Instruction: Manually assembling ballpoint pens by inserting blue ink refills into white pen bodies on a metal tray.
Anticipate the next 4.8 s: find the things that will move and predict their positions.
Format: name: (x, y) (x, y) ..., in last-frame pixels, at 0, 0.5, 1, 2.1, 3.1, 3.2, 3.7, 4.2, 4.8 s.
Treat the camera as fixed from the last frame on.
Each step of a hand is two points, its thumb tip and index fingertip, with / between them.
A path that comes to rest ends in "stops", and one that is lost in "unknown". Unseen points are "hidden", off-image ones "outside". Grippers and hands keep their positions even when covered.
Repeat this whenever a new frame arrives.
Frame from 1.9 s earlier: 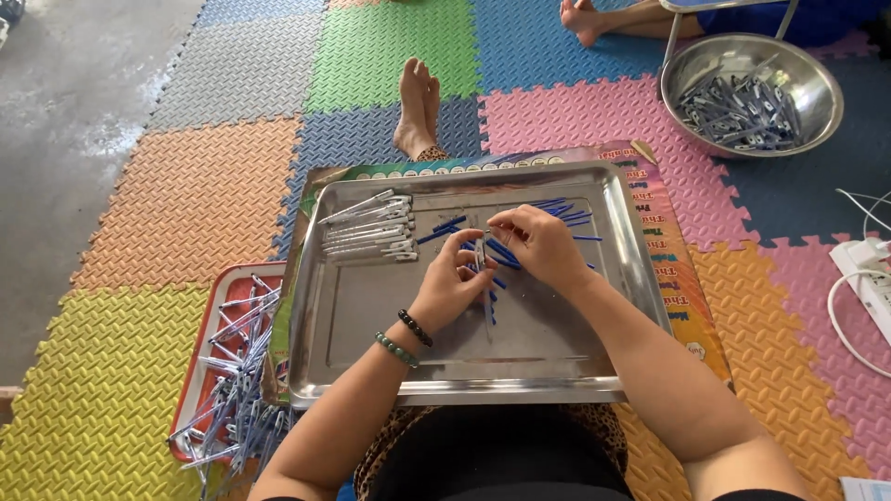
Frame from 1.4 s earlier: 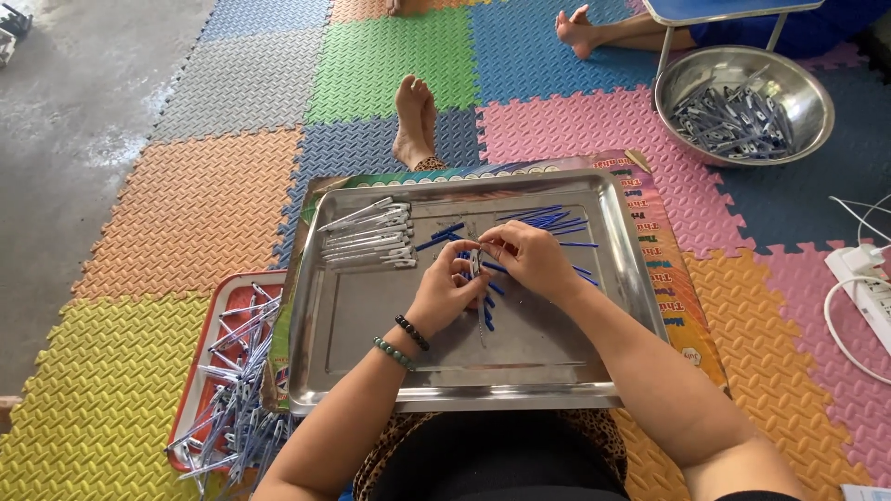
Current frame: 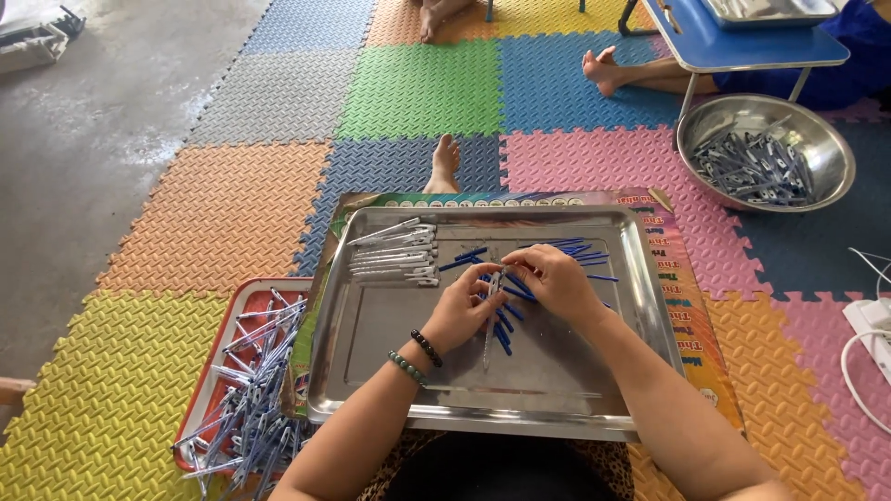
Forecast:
white translucent pen barrel: (491, 309) (492, 309) (497, 308) (500, 307) (476, 272) (473, 270) (466, 269) (473, 277) (485, 295)
thin blue ink refill: hidden hidden hidden hidden hidden hidden hidden (547, 258) (518, 258)
left hand: (501, 296)/(498, 270) (501, 298)/(499, 270) (503, 296)/(502, 270) (506, 294)/(502, 268) (475, 260)/(471, 242) (471, 258)/(466, 238) (467, 257)/(455, 226) (474, 265)/(467, 236) (486, 280)/(486, 248)
right hand: (512, 269)/(506, 261) (511, 266)/(506, 261) (516, 250)/(515, 243) (504, 262)/(506, 256) (564, 256)/(559, 249) (568, 257)/(561, 246) (533, 258)/(532, 255) (557, 260)/(559, 256) (513, 248)/(513, 253)

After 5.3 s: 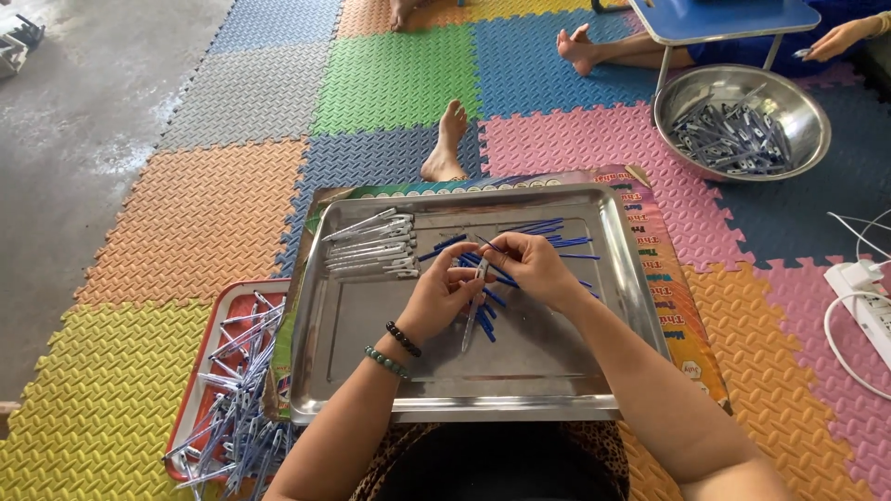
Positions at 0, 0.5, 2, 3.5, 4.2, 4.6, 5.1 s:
thin blue ink refill: (501, 252) (504, 259) (505, 235) hidden (513, 221) (512, 221) (500, 237)
right hand: (481, 253)/(480, 260) (483, 257)/(478, 254) (511, 235)/(518, 230) (616, 488)/outside (539, 184)/(527, 183) (528, 192)/(517, 188) (506, 208)/(500, 200)

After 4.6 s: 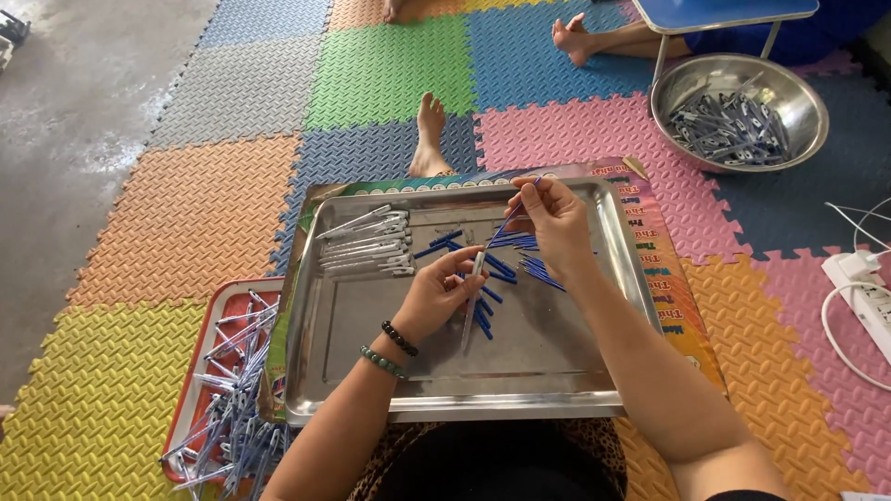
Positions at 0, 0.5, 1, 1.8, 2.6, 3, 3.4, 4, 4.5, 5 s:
white translucent pen barrel: (472, 294) (472, 295) (469, 293) (459, 275) (464, 284) (471, 291) (474, 293) (475, 296) (474, 294) (480, 280)
thin blue ink refill: (511, 214) (498, 231) (484, 249) hidden hidden hidden hidden hidden hidden hidden
short blue pen plunger: hidden hidden (502, 267) (495, 263) (497, 240) (497, 237) (493, 239) (496, 235) (493, 231) (504, 220)
left hand: (481, 280)/(479, 250) (481, 281)/(482, 251) (478, 279)/(478, 250) (461, 261)/(452, 227) (469, 268)/(463, 237) (479, 277)/(476, 248) (481, 280)/(478, 253) (484, 286)/(481, 258) (483, 280)/(476, 257) (484, 288)/(483, 270)
right hand: (527, 186)/(515, 181) (504, 201)/(498, 193) (488, 219)/(488, 217) (502, 265)/(503, 262) (500, 233)/(502, 231) (492, 228)/(494, 234) (490, 233)/(488, 236) (485, 240)/(481, 218) (481, 252)/(485, 200) (495, 237)/(505, 183)

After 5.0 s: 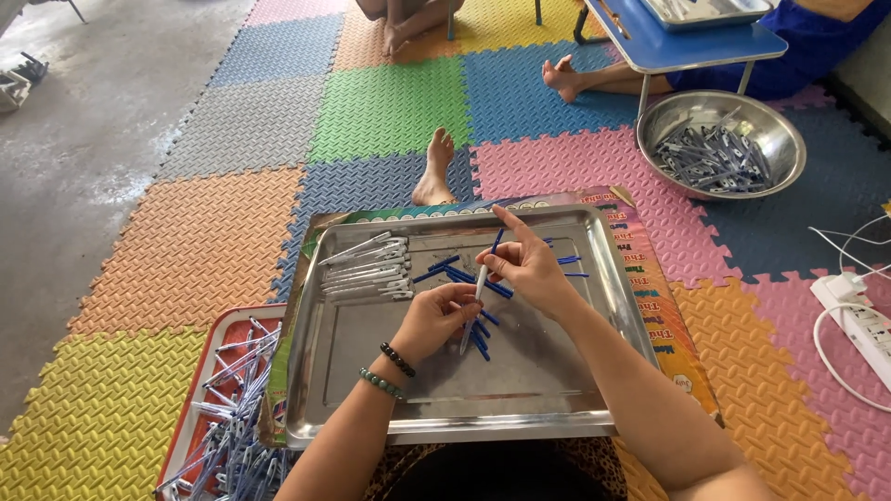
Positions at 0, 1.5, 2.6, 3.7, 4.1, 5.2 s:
white translucent pen barrel: (473, 302) (474, 298) (468, 300) (470, 282) (469, 280) hidden
left hand: (478, 310)/(476, 292) (475, 305)/(478, 286) (470, 303)/(473, 276) (458, 293)/(464, 279) (457, 294)/(466, 281) (199, 384)/(180, 371)
right hand: (487, 259)/(496, 208) (488, 252)/(486, 219) (490, 247)/(485, 231) (499, 239)/(494, 238) (496, 243)/(494, 244) (477, 284)/(476, 279)

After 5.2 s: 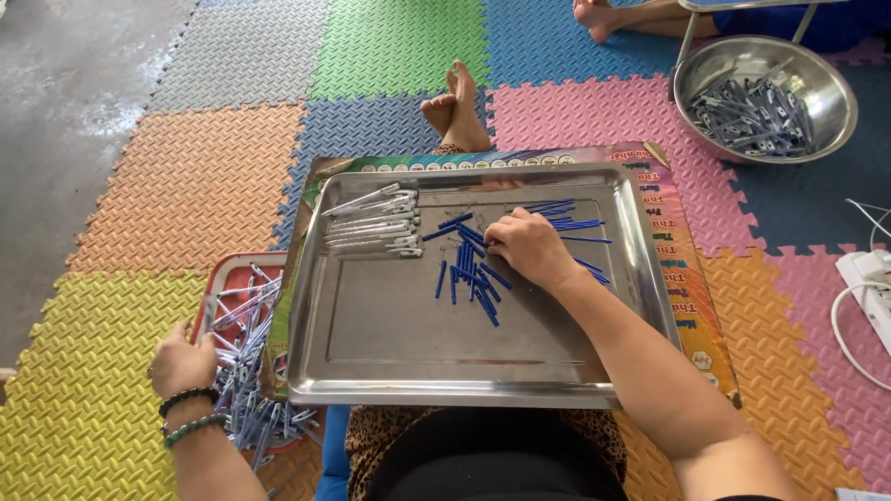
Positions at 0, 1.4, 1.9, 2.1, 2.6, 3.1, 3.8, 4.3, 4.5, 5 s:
white translucent pen barrel: hidden (466, 252) (474, 274) (477, 275) (475, 273) (469, 276) (458, 264) (463, 270) stops
thin blue ink refill: hidden hidden hidden hidden hidden hidden (541, 219) (514, 204) (515, 207) (506, 220)
left hand: (207, 337)/(188, 323) (467, 223)/(463, 198) (481, 247)/(480, 232) (484, 249)/(480, 236) (483, 248)/(479, 235) (485, 248)/(477, 238) (466, 235)/(462, 213) (475, 248)/(471, 221) (477, 250)/(474, 224) (481, 258)/(483, 233)
right hand: (491, 246)/(490, 241) (497, 250)/(493, 242) (496, 216)/(494, 203) (485, 227)/(488, 215) (488, 223)/(492, 214) (484, 228)/(484, 227) (553, 227)/(556, 219) (544, 192)/(540, 189) (542, 192)/(536, 193) (533, 197)/(521, 202)

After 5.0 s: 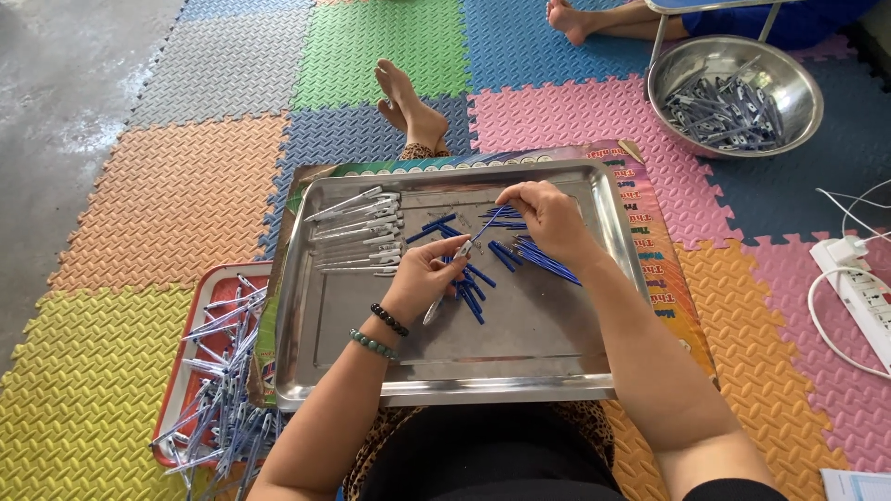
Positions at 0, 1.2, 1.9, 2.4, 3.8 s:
short blue pen plunger: (507, 253) hidden (487, 253) (491, 216) (483, 223)
left hand: (465, 261)/(466, 236) (457, 250)/(455, 220) (456, 254)/(455, 221) (459, 253)/(458, 225) (466, 264)/(472, 245)
right hand: (512, 200)/(501, 205) (493, 260)/(494, 248) (496, 255)/(493, 251) (493, 225)/(484, 201) (478, 226)/(481, 220)

